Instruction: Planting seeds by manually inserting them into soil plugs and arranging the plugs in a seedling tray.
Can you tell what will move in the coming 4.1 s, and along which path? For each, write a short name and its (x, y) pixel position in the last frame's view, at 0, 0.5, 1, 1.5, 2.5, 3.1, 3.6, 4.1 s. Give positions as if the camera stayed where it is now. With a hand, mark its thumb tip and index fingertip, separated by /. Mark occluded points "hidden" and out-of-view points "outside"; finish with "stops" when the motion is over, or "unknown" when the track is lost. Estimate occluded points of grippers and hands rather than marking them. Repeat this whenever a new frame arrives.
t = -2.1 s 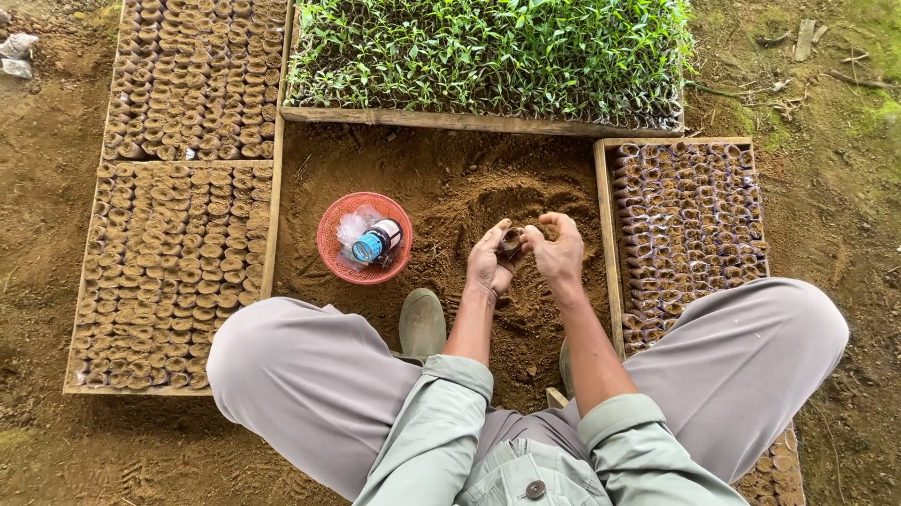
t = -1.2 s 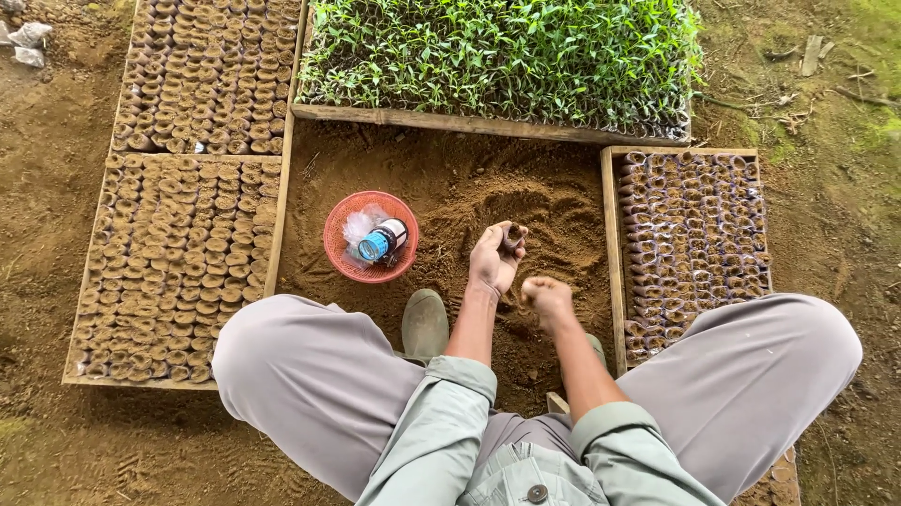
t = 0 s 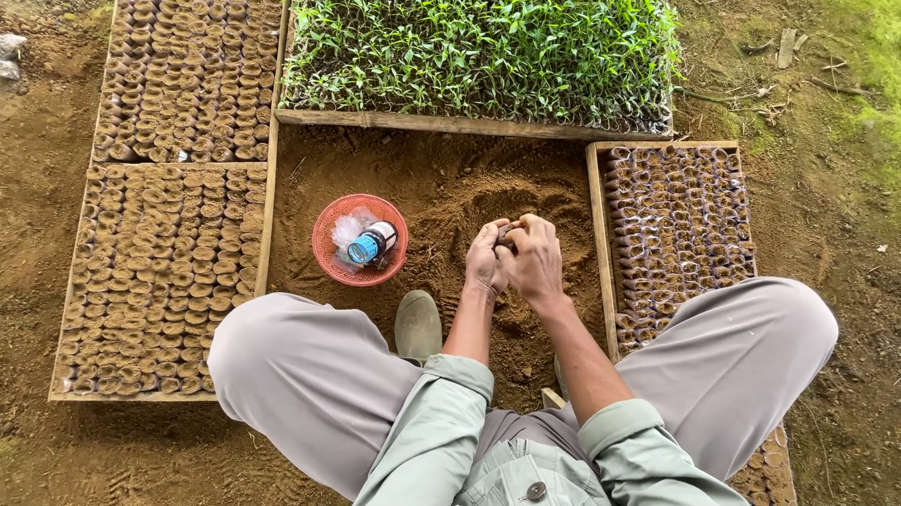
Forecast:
soil-filled plastic plug: (507, 238) (512, 233) (518, 238) (498, 236) (506, 242) (508, 243) (521, 242) (535, 248)
left hand: (490, 224)/(502, 220) (497, 230)/(508, 227) (503, 223)/(518, 217) (483, 224)/(499, 218) (489, 226)/(502, 221) (491, 223)/(506, 220) (509, 226)/(523, 220) (522, 230)/(536, 226)
right hand: (503, 245)/(507, 242) (512, 233)/(515, 238) (528, 228)/(536, 218) (503, 296)/(528, 293) (518, 240)/(508, 229) (523, 238)/(528, 229) (519, 231)/(529, 227) (544, 231)/(554, 231)

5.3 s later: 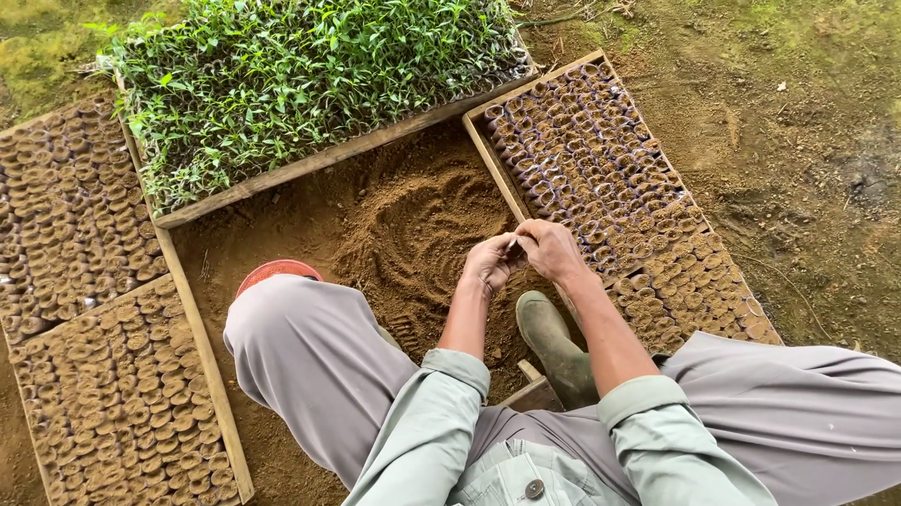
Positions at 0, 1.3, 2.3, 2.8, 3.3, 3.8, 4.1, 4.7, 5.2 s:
soil-filled plastic plug: (514, 247) (511, 247) (556, 258) (552, 257) (548, 261) (550, 267) (558, 272) stops
left hand: (513, 234)/(511, 236) (507, 236)/(505, 237) (505, 249)/(504, 256) (527, 257)/(528, 255) (547, 277)/(540, 259) (507, 266)/(503, 260) (451, 269)/(454, 264) (385, 277)/(398, 281) (353, 296)/(351, 290)
right hand: (521, 239)/(516, 236) (515, 244)/(512, 236) (559, 252)/(556, 249) (559, 254)/(554, 253) (558, 257)/(552, 257) (555, 259)/(548, 254) (492, 268)/(490, 269) (408, 278)/(410, 280) (286, 268)/(287, 261)

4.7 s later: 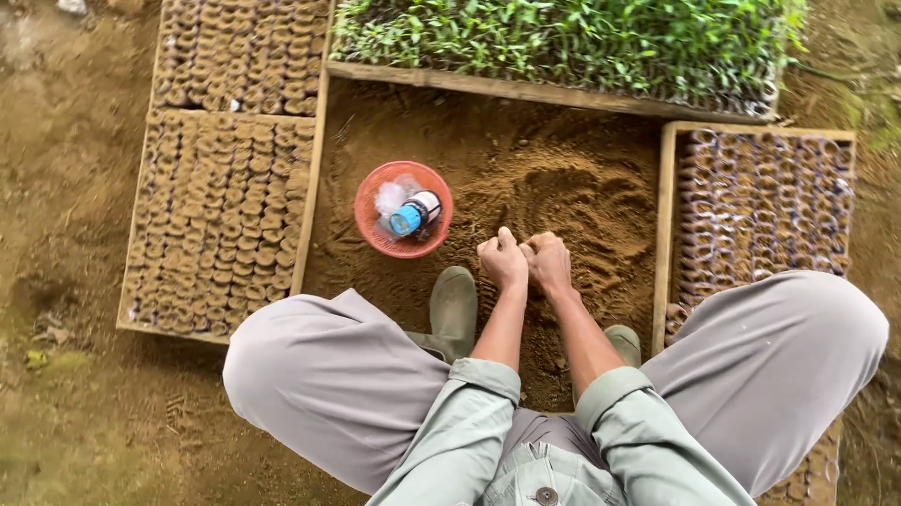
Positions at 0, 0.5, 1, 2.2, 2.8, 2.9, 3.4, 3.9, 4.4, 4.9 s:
small clear plastic plug sleeve: hidden hidden hidden (412, 172) (412, 159) (419, 161) (507, 209) (555, 234) (583, 248) (580, 247)
left hand: (504, 233)/(512, 244) (465, 234)/(465, 228) (455, 225)/(456, 218) (453, 234)/(454, 229) (453, 234)/(453, 229) (455, 231)/(455, 227) (515, 215)/(511, 219) (556, 241)/(553, 247) (584, 258)/(574, 262) (584, 258)/(574, 264)
right hand: (524, 247)/(523, 249) (427, 177)/(430, 170) (420, 171)/(422, 174) (417, 161)/(421, 163) (424, 157)/(422, 153) (436, 163)/(437, 154) (524, 210)/(535, 205) (560, 236)/(568, 239) (588, 255)/(588, 258) (587, 259)/(589, 259)

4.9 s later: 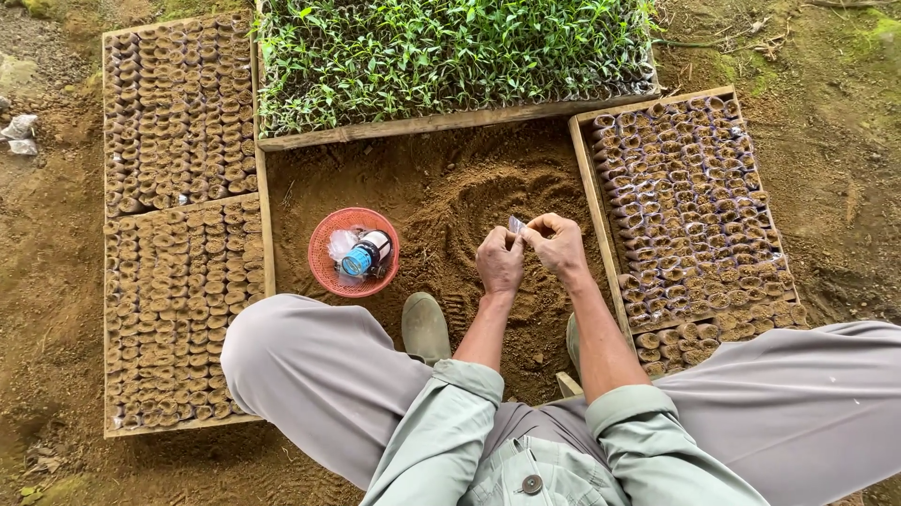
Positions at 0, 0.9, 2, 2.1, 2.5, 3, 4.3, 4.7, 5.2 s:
small clear plastic plug sleeve: (515, 226) (523, 232) (517, 228) (515, 230) (515, 233) (501, 229) (497, 231) (493, 234) (504, 233)
left hand: (523, 235)/(516, 243) (516, 230)/(517, 236) (514, 236)/(513, 238) (510, 235)/(510, 239) (510, 239)/(511, 244) (497, 235)/(500, 241) (498, 241)/(502, 245) (500, 241)/(504, 247) (510, 240)/(515, 243)
right hand: (523, 234)/(526, 234) (529, 242)/(526, 244) (524, 236)/(525, 232) (524, 240)/(520, 236) (521, 235)/(520, 230) (530, 243)/(551, 229) (515, 233)/(507, 225) (514, 241)/(502, 227) (506, 234)/(515, 231)

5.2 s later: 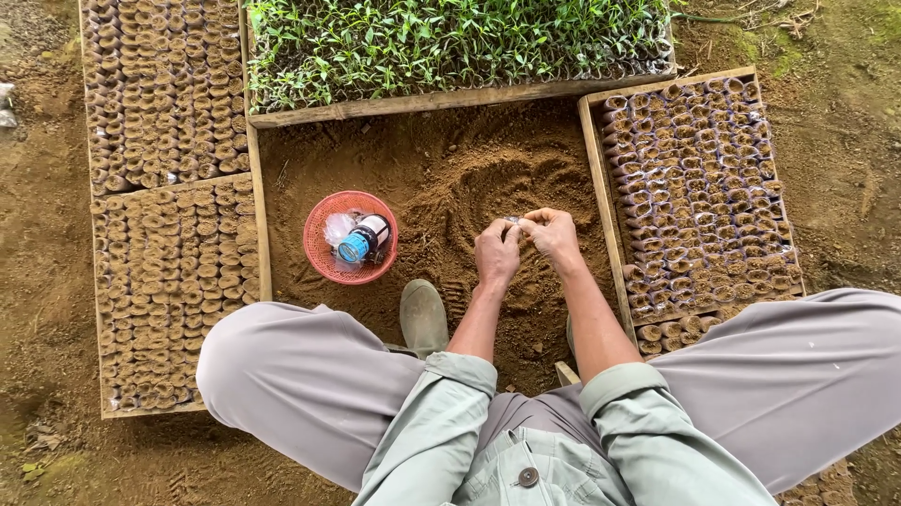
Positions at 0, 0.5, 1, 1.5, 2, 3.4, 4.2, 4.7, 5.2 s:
small clear plastic plug sleeve: (512, 222) (514, 217) (509, 230) (492, 231) (474, 228) (501, 238) stops
left hand: (519, 230)/(523, 233) (513, 220)/(513, 225) (499, 219)/(500, 212) (479, 221)/(480, 217) (459, 219)/(461, 214) (489, 221)/(492, 218) (477, 223)/(479, 220) (479, 222)/(482, 218) (488, 220)/(490, 218)
right hand: (514, 223)/(523, 219) (517, 221)/(524, 209) (513, 229)/(515, 217) (517, 205)/(514, 209) (483, 249)/(474, 232) (517, 235)/(501, 226) (502, 295)/(504, 287) (519, 225)/(512, 215) (509, 228)/(497, 222)

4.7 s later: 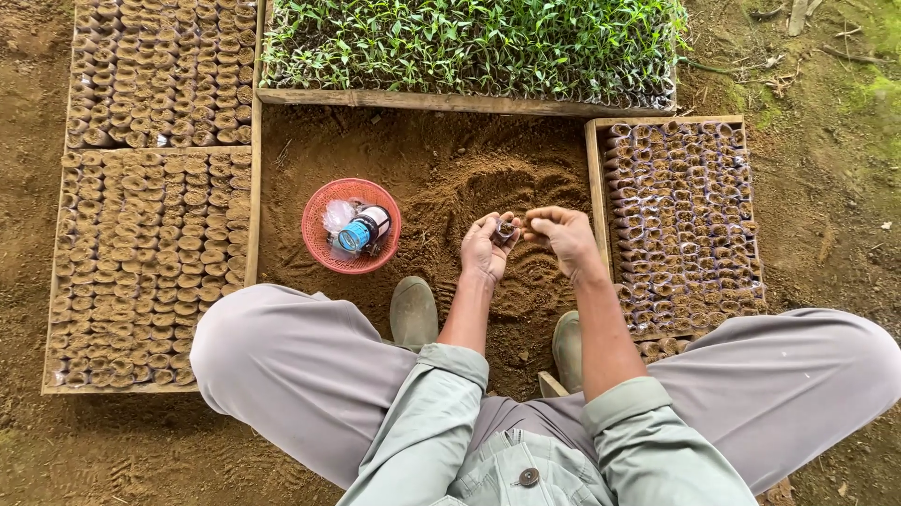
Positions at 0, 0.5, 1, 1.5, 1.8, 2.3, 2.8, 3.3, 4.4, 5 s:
small clear plastic plug sleeve: (504, 232) (511, 231) (513, 232) (519, 230) (520, 229) (520, 227) (518, 225) (523, 221) (513, 214) (520, 225)
left hand: (488, 217)/(491, 213) (497, 216)/(498, 215) (502, 217)/(505, 219) (508, 217)/(509, 220) (512, 218)/(510, 218) (510, 216)/(510, 216) (512, 208)/(516, 207) (513, 208)/(514, 213) (500, 199)/(515, 197) (506, 205)/(522, 207)
right hand: (534, 223)/(528, 213) (525, 224)/(514, 216) (522, 222)/(520, 223) (523, 227)/(531, 222) (532, 218)/(529, 220) (522, 227)/(529, 212) (520, 230)/(521, 218) (527, 228)/(530, 223) (493, 283)/(500, 257) (570, 229)/(567, 226)

